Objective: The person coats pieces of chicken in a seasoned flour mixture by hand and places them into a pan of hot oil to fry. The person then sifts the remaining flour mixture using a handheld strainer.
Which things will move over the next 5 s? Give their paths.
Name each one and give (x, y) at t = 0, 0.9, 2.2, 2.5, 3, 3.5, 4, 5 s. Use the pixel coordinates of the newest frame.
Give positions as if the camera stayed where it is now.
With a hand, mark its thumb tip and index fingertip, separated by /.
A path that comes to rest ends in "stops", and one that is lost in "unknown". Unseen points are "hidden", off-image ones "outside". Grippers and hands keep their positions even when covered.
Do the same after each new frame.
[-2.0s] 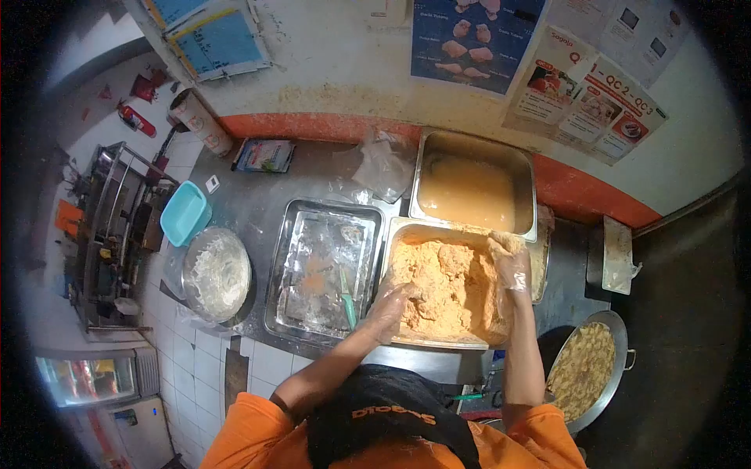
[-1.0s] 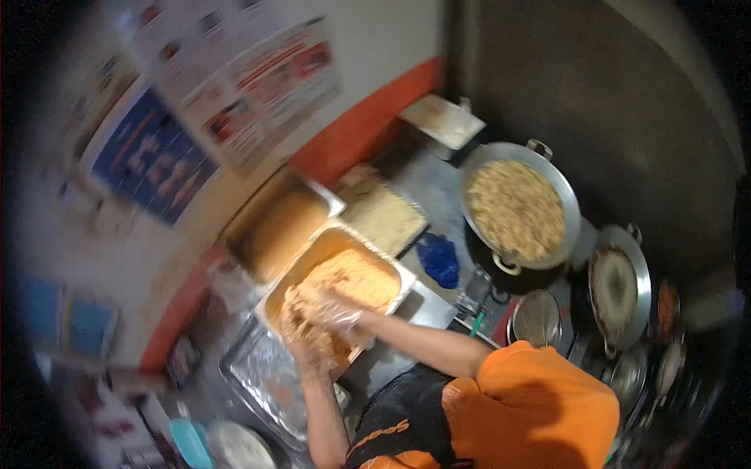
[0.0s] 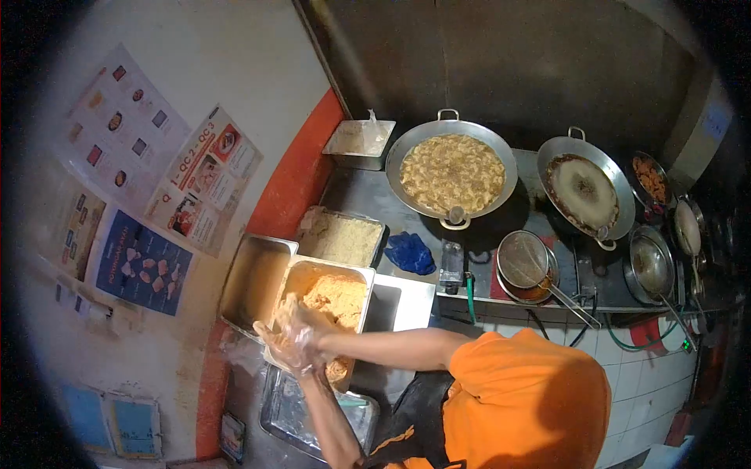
long-handled metal mesh strainer: (523, 259) (523, 259) (523, 259) (522, 258) (542, 228) (620, 166) (582, 184) (563, 188)
left hand: (273, 324)/(268, 313) (236, 335)/(259, 305) (314, 346)/(296, 334) (325, 342)/(303, 334) (322, 339)/(301, 336) (333, 339)/(326, 343) (326, 339)/(316, 341) (328, 342)/(320, 345)
right hand: (298, 333)/(297, 309) (291, 322)/(271, 298) (564, 305)/(566, 298) (574, 321)/(574, 319) (613, 301)/(610, 294) (647, 212)/(647, 209) (623, 229)/(624, 229) (622, 229)/(621, 231)

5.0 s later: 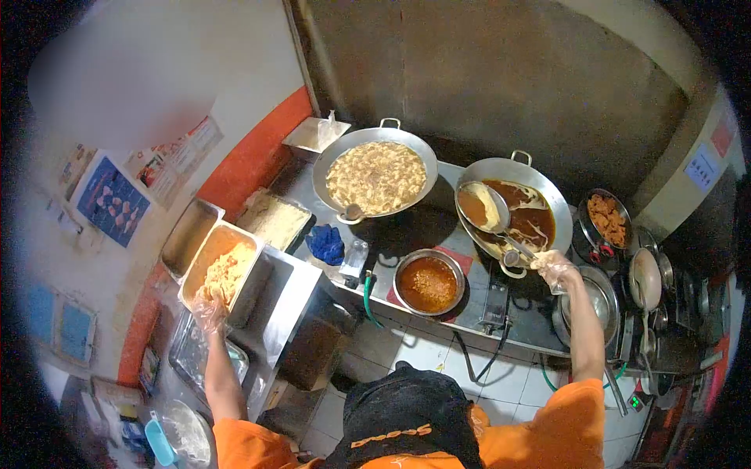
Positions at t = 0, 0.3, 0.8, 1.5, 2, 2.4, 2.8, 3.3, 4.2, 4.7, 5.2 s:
long-handled metal mesh strainer: (483, 206) (478, 208) (436, 247) (439, 263) (533, 199) (554, 210) (510, 212) (485, 209) (551, 175) (532, 197) (488, 197)
right hand: (535, 258)/(533, 260) (534, 259)/(533, 264) (511, 320)/(514, 300) (505, 334)/(511, 334) (576, 271)/(577, 263) (571, 261)/(572, 261) (541, 262)/(543, 263) (536, 260)/(536, 264) (567, 229)/(568, 234) (553, 248)/(555, 248) (532, 253)/(533, 253)

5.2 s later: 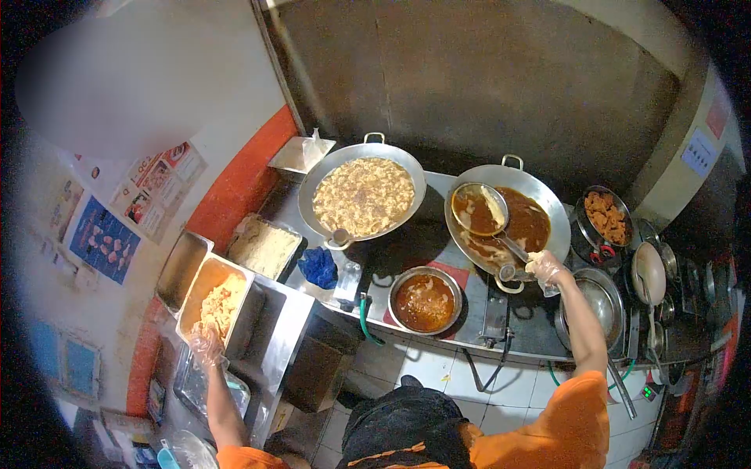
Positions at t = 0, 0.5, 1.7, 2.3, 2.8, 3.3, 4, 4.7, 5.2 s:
long-handled metal mesh strainer: (480, 209) (473, 216) (422, 301) (374, 296) (328, 289) stops
heap of flour-coated chicken pieces: (219, 305) (219, 305) (219, 305) (219, 305) (216, 316) (201, 310) (202, 309) (217, 312) (214, 315)
left hand: (211, 322)/(201, 324) (207, 324)/(198, 323) (196, 327)/(188, 324) (183, 322)/(188, 320) (208, 315)/(217, 318) (199, 324)/(210, 323) (198, 330)/(207, 330) (196, 292)/(205, 303) (212, 340)/(210, 336)
right hand: (529, 265)/(530, 265) (532, 267)/(531, 270) (468, 360)/(475, 345) (273, 294)/(271, 279) (223, 314)/(235, 314) (199, 295)/(207, 292) (208, 295)/(215, 293) (209, 294)/(218, 293) (206, 292)/(214, 280)

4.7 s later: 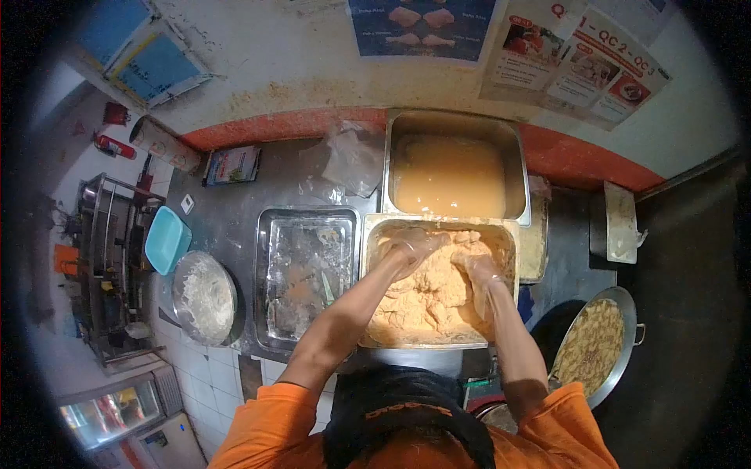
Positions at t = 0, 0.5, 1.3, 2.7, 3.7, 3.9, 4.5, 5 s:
left hand: (449, 235)/(432, 232) (399, 334)/(402, 324) (386, 269)/(408, 271) (416, 274)/(418, 279) (388, 291)/(390, 269) (412, 253)/(412, 271) (408, 277)/(405, 267) (393, 297)/(396, 278)
right hand: (454, 250)/(456, 250) (457, 255)/(475, 244) (432, 279)/(458, 253) (462, 311)/(471, 302) (448, 267)/(458, 241) (459, 267)/(464, 264) (460, 269)/(467, 264) (452, 289)/(470, 279)

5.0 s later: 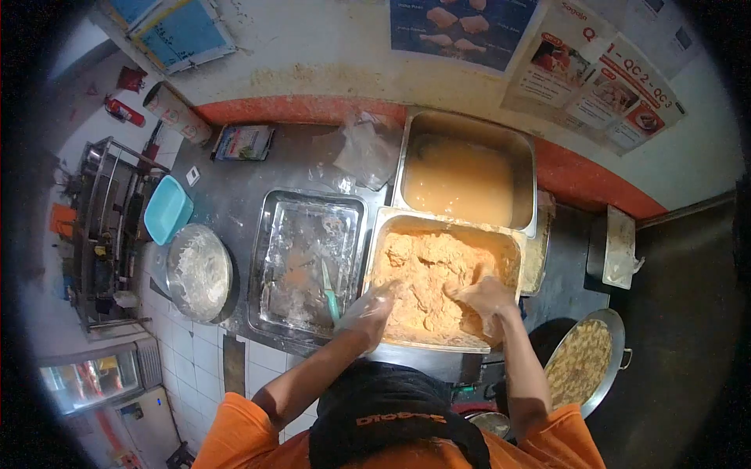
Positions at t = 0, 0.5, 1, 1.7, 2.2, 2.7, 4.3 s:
heap of flour-coated chicken pieces: (432, 279) (440, 278) (439, 278) (435, 284) (428, 280) (426, 271) (447, 279)
left hand: (393, 292)/(398, 274) (409, 260)/(418, 252) (442, 230)/(440, 228) (421, 263)/(417, 269) (393, 275)/(409, 270) (409, 268)/(413, 271) (419, 250)/(420, 247)
right hand: (452, 291)/(470, 283) (471, 278)/(486, 254) (457, 257)/(461, 259) (439, 284)/(435, 261) (443, 287)/(454, 269) (428, 294)/(444, 267) (462, 294)/(456, 299)

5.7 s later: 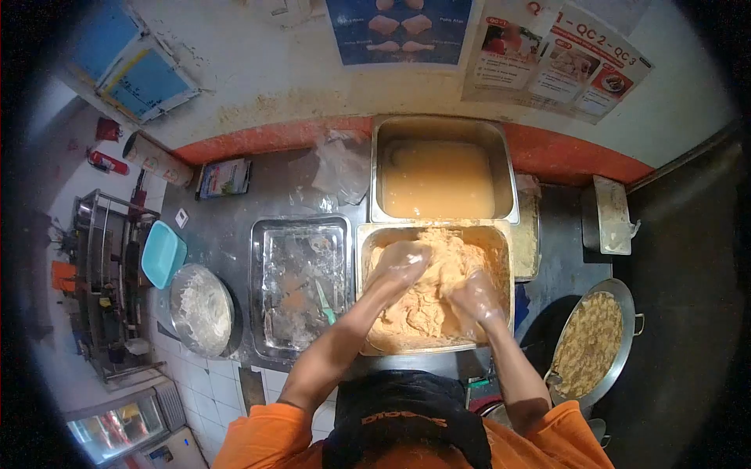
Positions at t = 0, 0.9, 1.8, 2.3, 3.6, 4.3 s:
heap of flour-coated chicken pieces: (432, 281) (415, 273) (424, 282) (439, 291) stops
left hand: (432, 254)/(425, 260) (398, 286)/(404, 286) (380, 283)/(390, 276) (438, 285)/(432, 252) (369, 286)/(376, 260) (396, 377)/(398, 355)
right hand: (444, 284)/(449, 262) (413, 282)/(423, 265) (451, 313)/(460, 308) (407, 300)/(417, 275) outside (458, 465)/(452, 466)

